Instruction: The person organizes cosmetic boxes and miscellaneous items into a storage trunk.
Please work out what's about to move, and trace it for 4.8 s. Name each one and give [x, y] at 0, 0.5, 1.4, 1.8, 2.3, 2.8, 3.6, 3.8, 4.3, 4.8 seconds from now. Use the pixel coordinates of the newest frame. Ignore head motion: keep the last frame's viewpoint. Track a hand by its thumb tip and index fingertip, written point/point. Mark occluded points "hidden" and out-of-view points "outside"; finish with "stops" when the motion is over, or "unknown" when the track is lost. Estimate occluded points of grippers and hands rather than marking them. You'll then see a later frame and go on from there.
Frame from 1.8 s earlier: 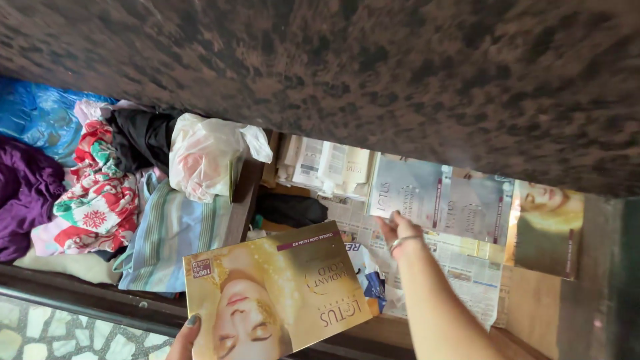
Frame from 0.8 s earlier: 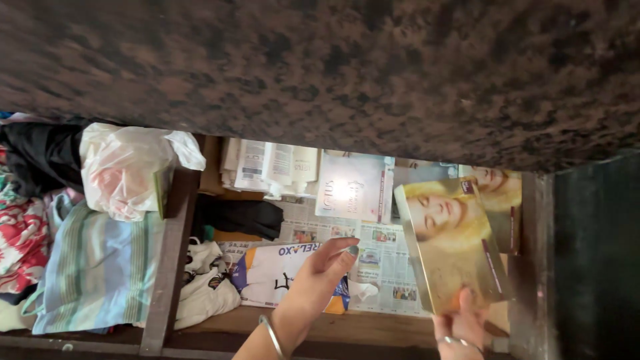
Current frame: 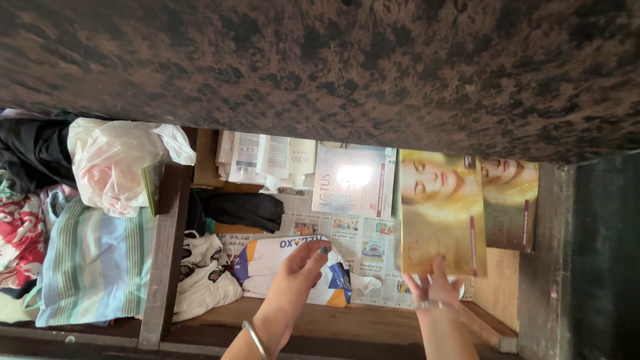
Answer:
gold Lotus facial kit box: [442, 213] [346, 255] [246, 164] [254, 150] [247, 160] stops
left hand: [324, 256]/[331, 250] [276, 253]/[268, 244] [212, 177]/[214, 181] [225, 161]/[225, 160] [186, 209]/[179, 181] outside unknown
right hand: [440, 263]/[451, 262] [388, 272]/[402, 254] [286, 210]/[285, 183] [300, 172]/[305, 168] [277, 220]/[282, 193] outside unknown

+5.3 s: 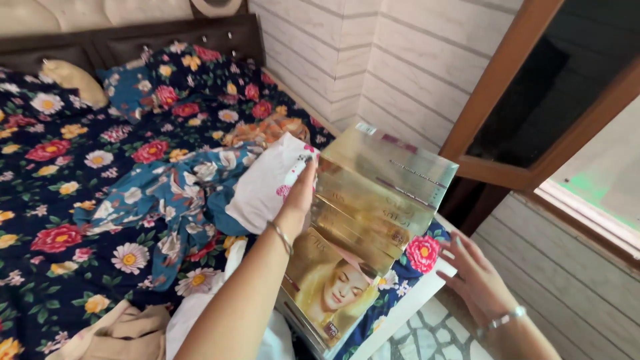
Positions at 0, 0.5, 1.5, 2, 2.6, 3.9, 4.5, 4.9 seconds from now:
stack of gold boxes with barcode: [385, 175] [388, 172] [329, 178] [293, 354] hidden hidden hidden hidden
left hand: [311, 159]/[322, 158] [323, 131]/[337, 147] [283, 273]/[292, 245] outside unknown
right hand: [458, 242]/[450, 234] [433, 182]/[415, 191] [398, 145]/[376, 152] [339, 246]/[316, 269] unknown

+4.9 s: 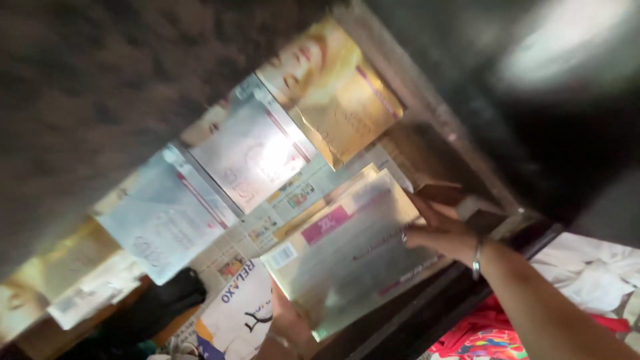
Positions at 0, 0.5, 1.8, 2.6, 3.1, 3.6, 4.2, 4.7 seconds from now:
stack of gold boxes with barcode: [350, 252] [380, 187] [377, 186] [378, 183] [381, 188] stops
left hand: [283, 260]/[300, 251] [307, 205]/[319, 208] [319, 184]/[314, 179] [314, 182]/[305, 186] [344, 248]/[323, 221] unknown
right hand: [405, 237]/[398, 192] [411, 198]/[409, 194] [409, 194]/[397, 194] [423, 199]/[398, 199] [412, 244]/[388, 236] unknown

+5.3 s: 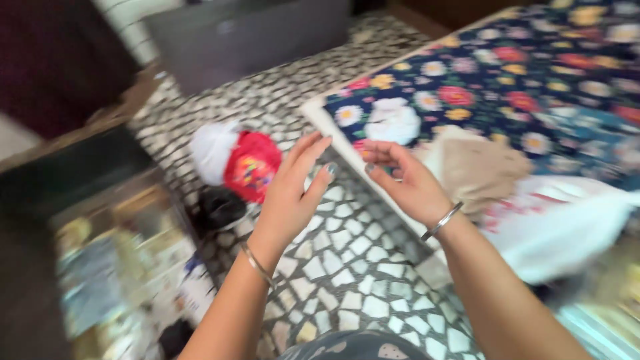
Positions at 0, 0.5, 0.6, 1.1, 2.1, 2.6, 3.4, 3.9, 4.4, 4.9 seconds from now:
stack of gold facial kit boxes: hidden outside outside outside outside [627, 232] [237, 250] [166, 213] [123, 203] [121, 203]
left hand: [329, 174]/[327, 142] outside outside outside/[632, 275] outside/[619, 260] [585, 237]/[550, 215] [181, 310]/[195, 288] [124, 246]/[154, 228] [86, 221]/[88, 228] [94, 216]/[86, 222]
right hand: [371, 174]/[368, 152] outside outside outside outside outside/[621, 261] [282, 239]/[276, 247] [198, 200]/[197, 203] [159, 201]/[152, 198] [157, 202]/[154, 203]

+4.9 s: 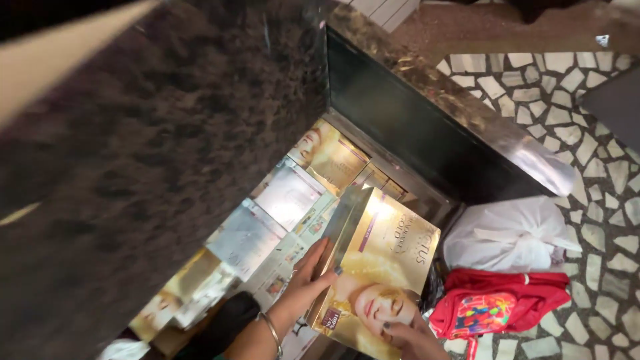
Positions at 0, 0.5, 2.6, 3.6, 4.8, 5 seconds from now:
stack of gold facial kit boxes: [372, 272] [380, 221] [370, 204] stops
gold Lotus facial kit box: hidden hidden [321, 264] [301, 248] [306, 224] [306, 224]
left hand: [335, 276]/[326, 241] [347, 218]/[334, 206] [284, 296]/[285, 292] [269, 278]/[272, 279] [286, 247]/[291, 248] [290, 251]/[291, 252]
right hand: [391, 329]/[389, 295] [381, 250]/[385, 236] [317, 288]/[337, 278] [338, 239]/[323, 211] [367, 242]/[376, 244] [366, 245]/[377, 232]

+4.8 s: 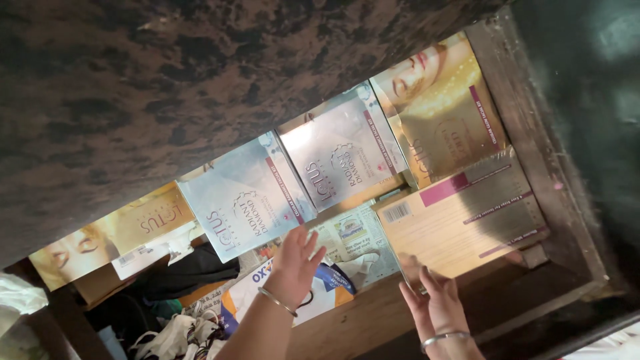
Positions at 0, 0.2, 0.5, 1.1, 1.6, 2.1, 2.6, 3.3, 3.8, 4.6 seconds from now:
left hand: [301, 227]/[307, 223] [304, 235]/[303, 229] [300, 244]/[290, 231] [302, 343]/[300, 308] outside unknown
right hand: [428, 275]/[436, 277] [426, 283]/[448, 263] [385, 292]/[392, 277] outside/[394, 345] outside unknown

